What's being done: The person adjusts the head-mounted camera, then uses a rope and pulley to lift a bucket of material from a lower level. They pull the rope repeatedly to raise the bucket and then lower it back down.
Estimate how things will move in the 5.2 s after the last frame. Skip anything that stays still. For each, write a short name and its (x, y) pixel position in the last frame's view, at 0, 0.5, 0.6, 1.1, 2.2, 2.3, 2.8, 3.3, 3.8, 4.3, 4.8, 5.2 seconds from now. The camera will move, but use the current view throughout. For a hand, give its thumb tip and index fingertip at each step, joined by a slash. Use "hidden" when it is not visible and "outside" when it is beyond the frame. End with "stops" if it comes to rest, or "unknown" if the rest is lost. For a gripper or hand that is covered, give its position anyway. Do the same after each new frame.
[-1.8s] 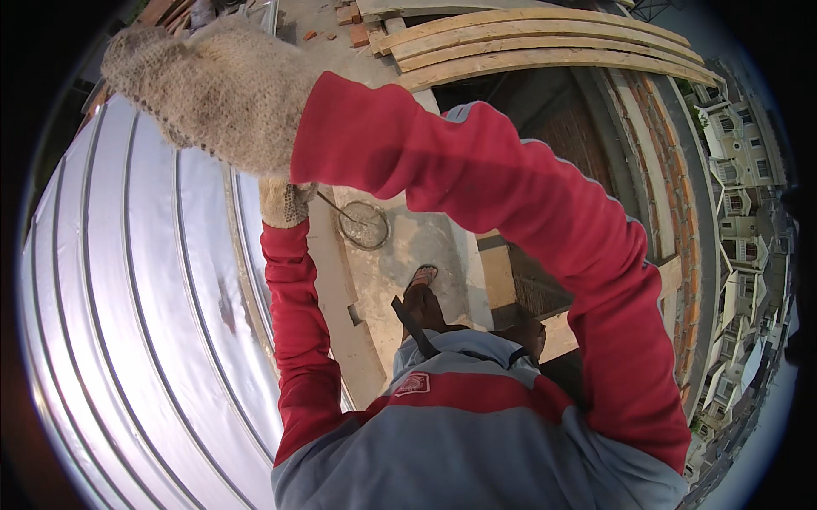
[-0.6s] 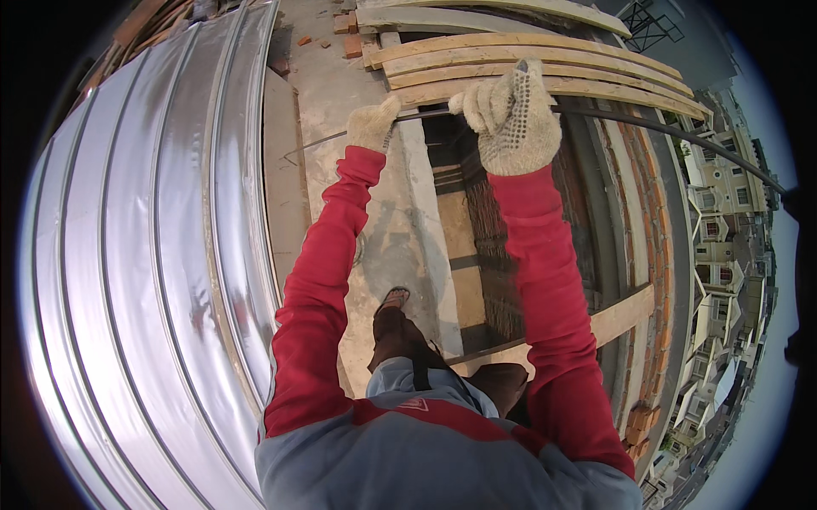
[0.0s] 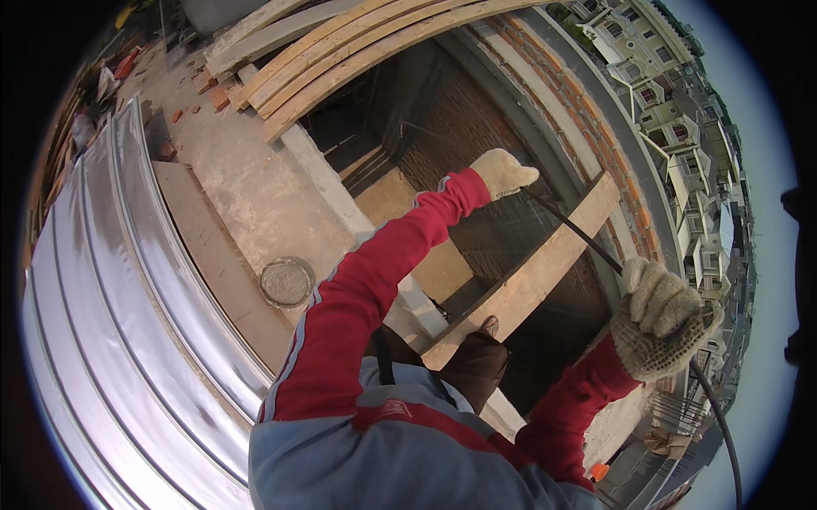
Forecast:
long hooked metal rod: (559, 217) (583, 310) (578, 310) (530, 273) (527, 289) (521, 297) (489, 285) (463, 280) (461, 273) (447, 285) (446, 289) (447, 292)
left hand: (511, 187)/(521, 178) (561, 281)/(544, 283) (560, 300)/(548, 295) (546, 315)/(535, 306) (524, 289)/(519, 288) (521, 294)/(516, 294) (510, 312)/(507, 311) (486, 307)/(494, 294) (447, 292)/(455, 281) (399, 278)/(402, 267) (399, 266)/(400, 258) (412, 267)/(416, 258)
right hand: (712, 318)/(660, 340) (674, 402)/(638, 404) (663, 381)/(630, 384) (622, 350)/(597, 354) (554, 295)/(544, 298) (552, 307)/(547, 314) (518, 298)/(515, 313) (470, 280)/(470, 294) (468, 275)/(466, 285) (448, 289)/(448, 292) (451, 302)/(451, 299) (451, 305)/(452, 304)

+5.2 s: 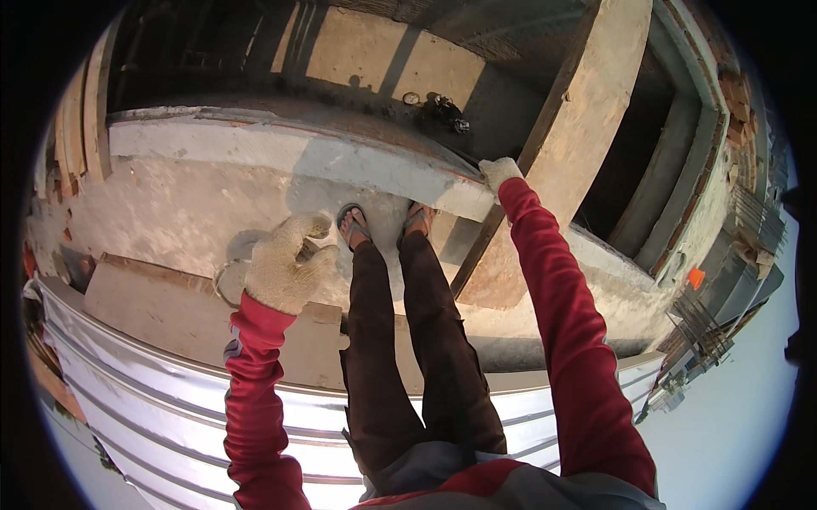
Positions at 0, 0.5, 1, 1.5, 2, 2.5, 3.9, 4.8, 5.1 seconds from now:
long hooked metal rod: (465, 158) (457, 160) (454, 150) (446, 134) (433, 129) (425, 117) (425, 114) outside outside
bucket of mortar: (425, 95) (425, 95) (425, 95) (425, 95) (425, 95) (425, 95) (374, 105) outside outside
left hand: (335, 253)/(330, 223) (467, 352)/(465, 315) (368, 236)/(363, 196) (327, 172)/(317, 140) (305, 140)/(290, 121) (312, 142)/(302, 126) (303, 154)/(290, 130) (301, 494)/(297, 423) (624, 508)/(644, 444)
right hand: (482, 179)/(484, 176) (468, 159)/(468, 157) (470, 151)/(469, 151) (463, 145)/(464, 146) (449, 138)/(451, 139) (437, 124)/(441, 125) (440, 105)/(459, 113) unknown

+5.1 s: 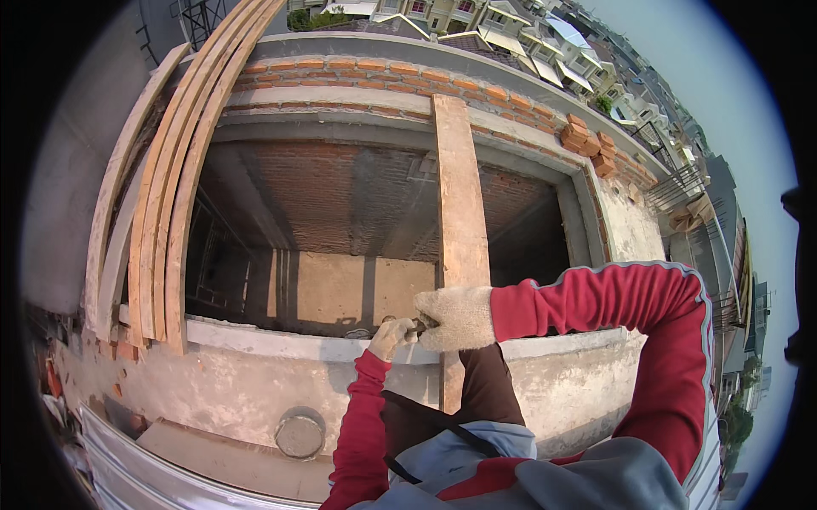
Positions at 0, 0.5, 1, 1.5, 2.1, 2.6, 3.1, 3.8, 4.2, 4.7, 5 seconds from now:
long hooked metal rod: (414, 329) (559, 225) (467, 178) (500, 149) (595, 90) (592, 165) (597, 166) (489, 173) (503, 132) (557, 213) (599, 115)
bucket of mortar: (359, 335) (536, 332) (519, 316) (508, 306) (556, 281) (525, 287) (457, 307) (463, 303) (458, 297) (457, 296) (445, 330)
left hand: (407, 325)/(411, 318) (481, 229)/(488, 265) (519, 177)/(536, 234) (478, 185)/(509, 190) (583, 94)/(586, 134) (616, 19)/(651, 66) (501, 244)/(505, 258) (499, 169)/(510, 211) (514, 128)/(524, 178) (486, 202)/(490, 194) (558, 142)/(541, 196)
right hand: (420, 337)/(433, 321) (640, 111)/(636, 77) (477, 276)/(468, 278) (535, 209)/(522, 228) (630, 87)/(593, 69) (543, 195)/(531, 212) (641, 164)/(618, 183) (473, 234)/(453, 241) (477, 210)/(457, 215) (594, 117)/(572, 142) unknown

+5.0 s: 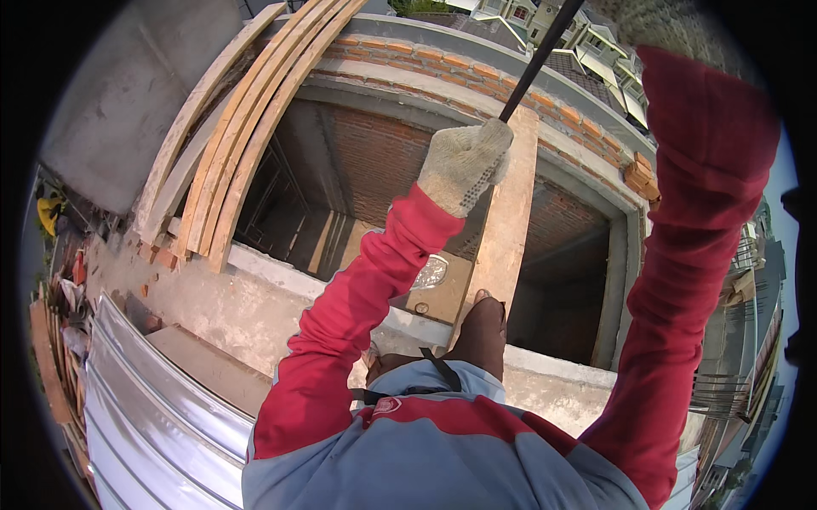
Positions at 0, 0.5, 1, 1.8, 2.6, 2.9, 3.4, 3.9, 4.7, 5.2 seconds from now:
long hooked metal rod: (509, 110) (252, 280) (158, 342) (166, 349) (276, 125) (436, 109) (548, 184) (450, 231) (464, 281) (422, 286)
bucket of mortar: (428, 272) (266, 391) (215, 413) (299, 327) stops
left hand: (498, 131)/(494, 170) (70, 138)/(98, 191) (106, 251)/(132, 276) (135, 315)/(166, 314) (314, 136)/(328, 165) (465, 128)/(450, 158) (562, 195)/(540, 212) (493, 215)/(488, 216) (496, 307)/(484, 312) (430, 308)/(427, 299)
right hand: (581, 14)/(558, 54) (170, 196)/(217, 207) (101, 298)/(125, 291) (77, 325)/(90, 316) outside/(228, 8) outside (601, 125)/(600, 139) (500, 176)/(500, 184) (497, 288)/(505, 297) (438, 295)/(441, 307)

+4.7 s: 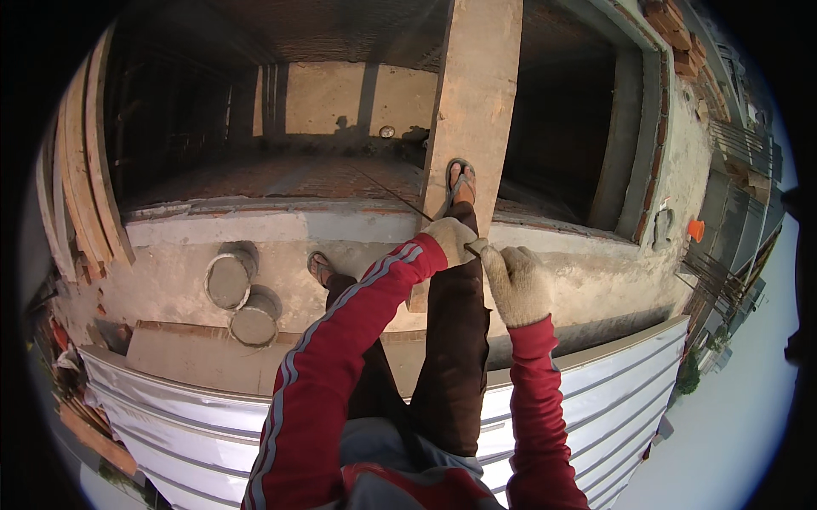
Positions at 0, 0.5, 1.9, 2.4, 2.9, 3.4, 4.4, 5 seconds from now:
long hooked metal rod: (415, 209) (345, 210) (371, 193) (363, 175) (355, 166) (355, 159) stops
left hand: (482, 243)/(461, 247) (370, 237)/(363, 218) (269, 272)/(260, 264) (252, 235)/(233, 223) (266, 217)/(253, 207) stops
right hand: (487, 253)/(503, 266) (371, 238)/(381, 261) (379, 199)/(383, 197) (371, 175)/(377, 177) (367, 168)/(371, 168) (361, 160)/(367, 160) stops

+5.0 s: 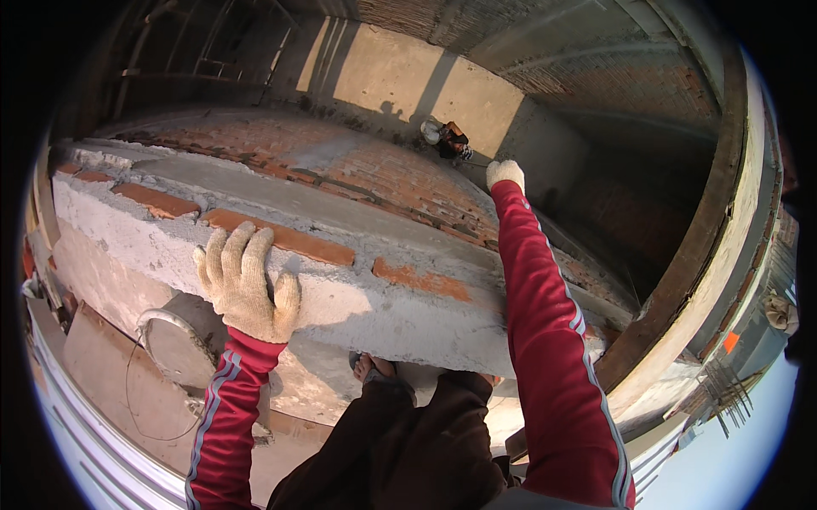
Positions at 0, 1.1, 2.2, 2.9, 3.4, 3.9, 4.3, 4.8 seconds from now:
long hooked metal rod: (476, 161) (443, 162) hidden hidden hidden hidden hidden hidden
left hand: (288, 275)/(265, 234) (289, 272)/(267, 233) outside outside unknown
right hand: (494, 162)/(498, 169) (457, 184)/(471, 181) unknown

